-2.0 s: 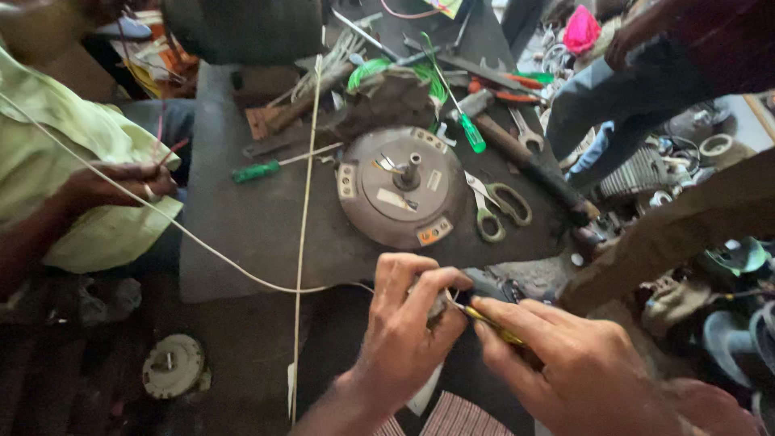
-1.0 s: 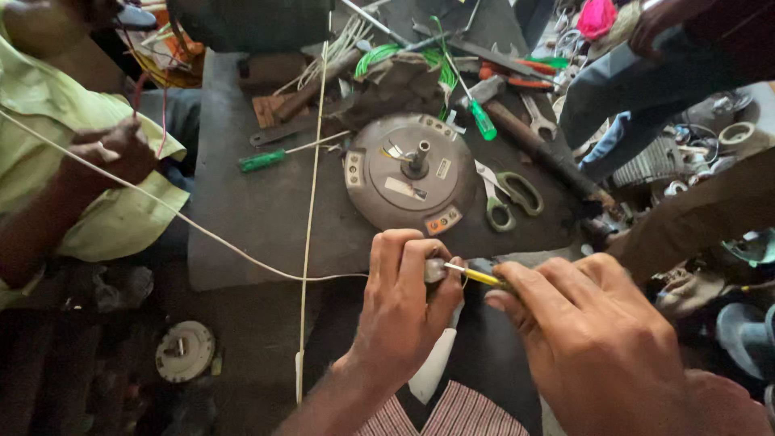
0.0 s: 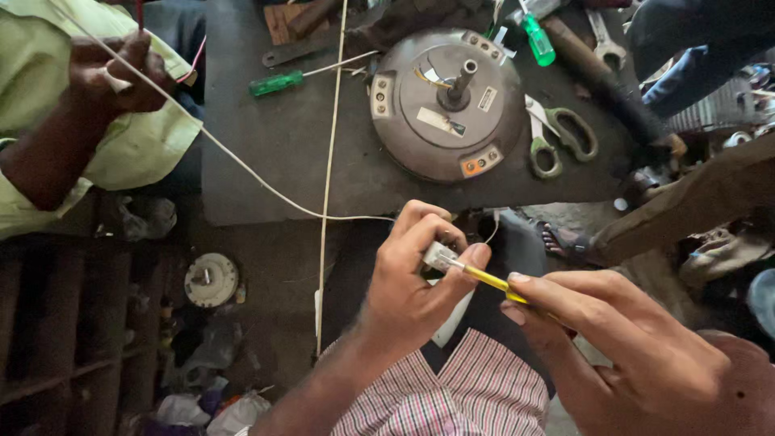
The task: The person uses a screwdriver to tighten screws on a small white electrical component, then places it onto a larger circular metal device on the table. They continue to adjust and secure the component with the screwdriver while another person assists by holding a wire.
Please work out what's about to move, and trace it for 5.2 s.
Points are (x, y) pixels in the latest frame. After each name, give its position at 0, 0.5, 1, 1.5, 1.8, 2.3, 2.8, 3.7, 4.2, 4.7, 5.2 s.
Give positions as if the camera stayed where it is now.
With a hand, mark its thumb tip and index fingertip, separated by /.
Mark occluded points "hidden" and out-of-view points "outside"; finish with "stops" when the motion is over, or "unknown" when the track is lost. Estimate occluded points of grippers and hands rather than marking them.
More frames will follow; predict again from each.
yellow-handled screwdriver: (513, 292) (515, 285) (517, 282) (529, 280) (536, 280) (540, 275) (565, 277) (538, 280) (549, 274) (530, 267) (529, 268)
small white electrical connector: (440, 257) (442, 256) (446, 257) (457, 255) (460, 258) (462, 247) (435, 228) (447, 242) (464, 248) stops
left hand: (485, 255)/(461, 249) (486, 252)/(460, 245) (485, 253)/(463, 246) (487, 245)/(465, 236) (487, 248)/(468, 237) (490, 239)/(469, 228) (480, 219)/(453, 218) (496, 231)/(463, 226) (501, 233)/(475, 227) (501, 233)/(473, 228) (504, 238)/(477, 227)
right hand: (516, 312)/(525, 270) (518, 305)/(525, 266) (519, 300)/(527, 261) (512, 301)/(530, 267) (512, 300)/(544, 240) (515, 295)/(534, 226) (543, 287)/(571, 252) (525, 297)/(539, 260) (520, 288)/(548, 251) (521, 289)/(544, 254) (532, 292)/(546, 254)

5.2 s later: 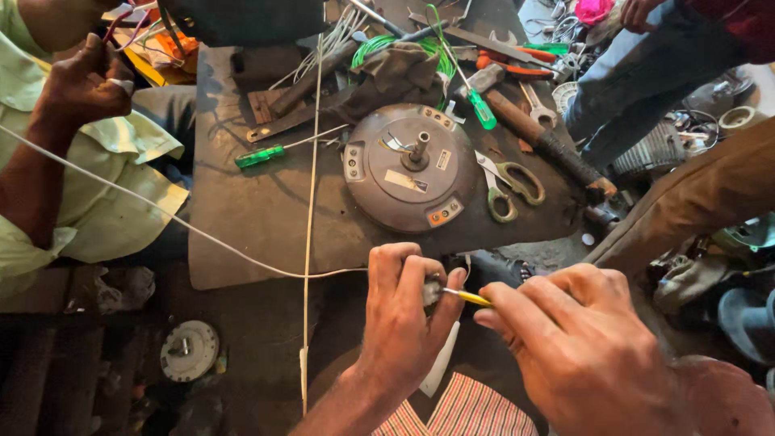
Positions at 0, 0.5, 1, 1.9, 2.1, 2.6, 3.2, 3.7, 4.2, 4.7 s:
yellow-handled screwdriver: (484, 303) (494, 297) (502, 310) (496, 303) (515, 307) (506, 308) (511, 308) (535, 294) (492, 318) (489, 304)
small white electrical connector: (431, 291) (426, 287) (430, 289) (440, 289) (444, 294) (437, 291) (437, 295) (429, 293) (442, 320) (445, 313)
left hand: (463, 278)/(438, 271) (461, 271)/(435, 267) (462, 274)/(438, 268) (468, 277)/(446, 269) (471, 280)/(449, 271) (464, 280)/(442, 272) (466, 280)/(443, 274) (471, 308)/(443, 248) (429, 285)/(455, 257) (438, 272)/(442, 255)
right hand: (489, 324)/(496, 289) (493, 321)/(492, 277) (484, 327)/(511, 269) (495, 328)/(507, 291) (496, 322)/(518, 266) (490, 327)/(505, 295) (486, 321)/(503, 264) (514, 300)/(523, 283) (470, 335)/(462, 322) (467, 319)/(458, 305)

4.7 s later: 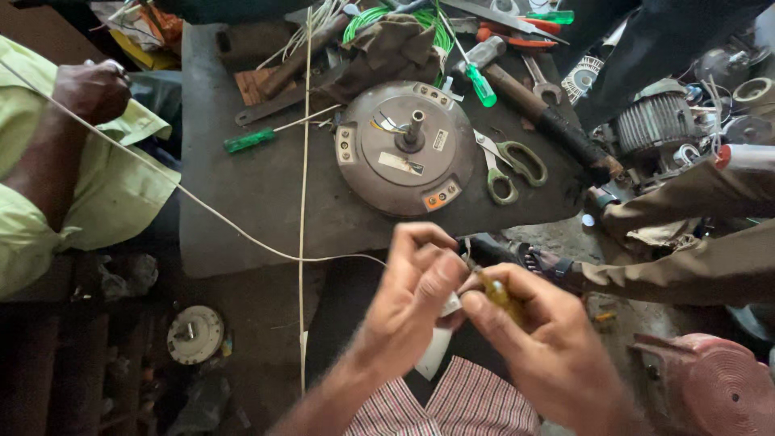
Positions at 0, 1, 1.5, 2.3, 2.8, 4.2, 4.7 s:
yellow-handled screwdriver: (496, 293) (522, 332) (475, 380) (454, 403) (455, 401) (440, 399) (436, 396)
small white electrical connector: (451, 303) (440, 265) (404, 366) (409, 397) (403, 390) stops
left hand: (443, 261)/(448, 242) (441, 284)/(436, 245) (415, 382)/(415, 359) (417, 404)/(413, 386) (413, 399)/(407, 379) (406, 401)/(404, 382) (404, 400)/(401, 379)
right hand: (474, 309)/(465, 294) (502, 337)/(502, 298) (457, 394)/(451, 366) (452, 410)/(451, 398) (445, 419)/(450, 389) (450, 413)/(444, 387) (449, 411)/(440, 386)

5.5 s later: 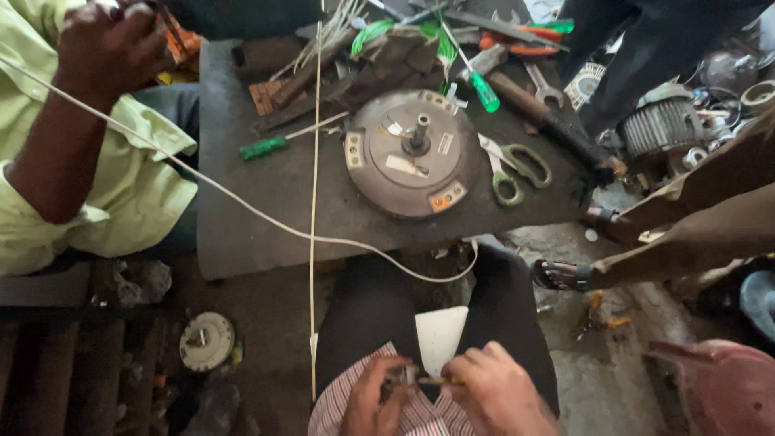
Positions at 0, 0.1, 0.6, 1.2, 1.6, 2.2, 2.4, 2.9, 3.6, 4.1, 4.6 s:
yellow-handled screwdriver: (443, 381) (465, 356) (477, 316) (482, 313) (503, 291) (506, 321) (509, 321) (513, 318) (521, 324) stops
small white electrical connector: (404, 377) (404, 349) (433, 309) (436, 299) (432, 297) (421, 277) (424, 280) (424, 272) (429, 281) (434, 285) (432, 274)
left hand: (412, 382)/(407, 360) (408, 362)/(408, 338) (449, 324)/(436, 288) (448, 312)/(440, 281) (447, 311)/(433, 278) (433, 293)/(415, 255) (433, 297)/(417, 262) (449, 286)/(425, 250) (454, 294)/(434, 263) (456, 299)/(438, 268) (459, 289)/(438, 253)
right hand: (443, 388)/(446, 369) (468, 371)/(457, 349) (457, 327)/(449, 315) (458, 317)/(458, 317) (473, 295)/(468, 292) (493, 323)/(491, 297) (495, 319)/(492, 293) (505, 321)/(499, 299) (511, 327)/(508, 308) (514, 330)/(510, 306) (522, 325)/(514, 303)

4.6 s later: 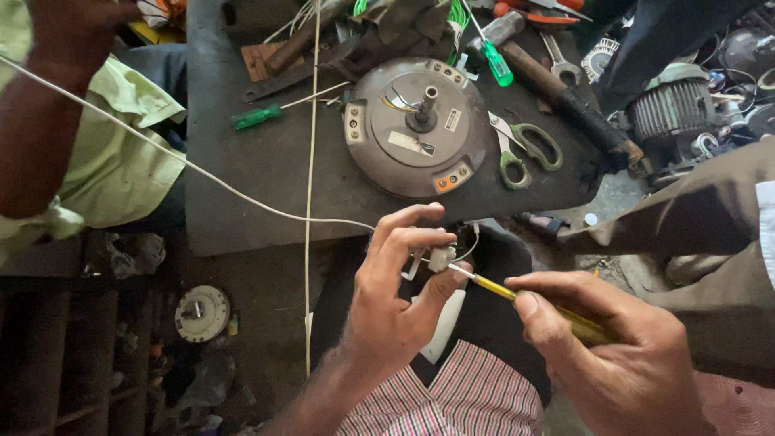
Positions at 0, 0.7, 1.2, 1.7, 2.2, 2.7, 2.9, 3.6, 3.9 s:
yellow-handled screwdriver: (535, 308) (543, 303) (535, 310) (536, 321) (517, 298) (562, 274) (561, 276) (524, 321) (524, 322)
small white electrical connector: (441, 258) (451, 276) (452, 280) (457, 287) (463, 297) (453, 305) (444, 289) (433, 272) (441, 278)
left hand: (469, 274)/(448, 236) (471, 289)/(462, 249) (469, 294)/(462, 255) (475, 301)/(468, 263) (492, 328)/(476, 240) (472, 322)/(467, 243) (460, 315)/(462, 258) (458, 287)/(453, 244) (462, 292)/(461, 250)
right hand: (532, 312)/(524, 289) (525, 311)/(516, 289) (517, 329)/(519, 293) (521, 335)/(504, 295) (492, 311)/(486, 300) (527, 266)/(531, 266) (534, 280)/(540, 254) (495, 318)/(503, 290) (495, 324)/(500, 293)

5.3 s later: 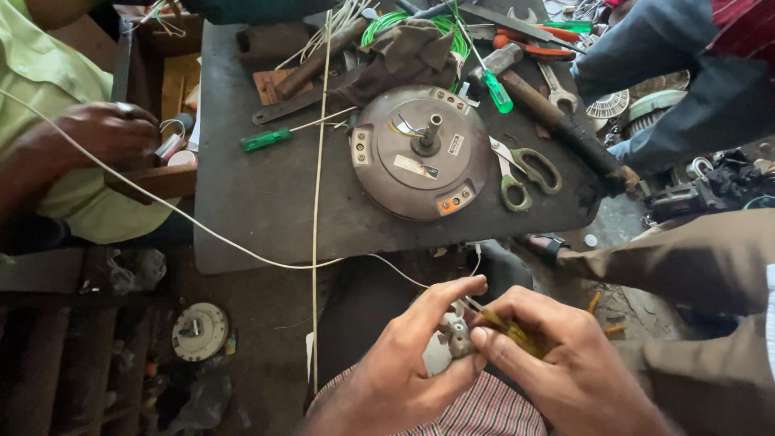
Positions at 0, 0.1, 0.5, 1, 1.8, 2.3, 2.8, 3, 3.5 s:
yellow-handled screwdriver: (506, 328) (504, 327) (499, 316) (529, 293) (537, 340) (496, 338) (497, 329) (524, 289) (545, 328)
small white electrical connector: (458, 338) (458, 341) (458, 337) (450, 308) (439, 304) (450, 322) (454, 312) (444, 305) (438, 295)
left hand: (485, 355)/(480, 279) (480, 358)/(482, 285) (480, 360)/(486, 295) (469, 332)/(462, 256) (455, 317)/(440, 257) (456, 335)/(464, 256) (453, 333)/(458, 250) (455, 321)/(442, 242) (458, 311)/(452, 282)
right hand: (485, 341)/(485, 334) (482, 336)/(480, 331) (480, 336)/(471, 330) (512, 307)/(508, 304) (531, 343)/(529, 314) (472, 346)/(474, 316) (484, 334)/(485, 312) (509, 302)/(510, 298) (531, 330)/(531, 302)

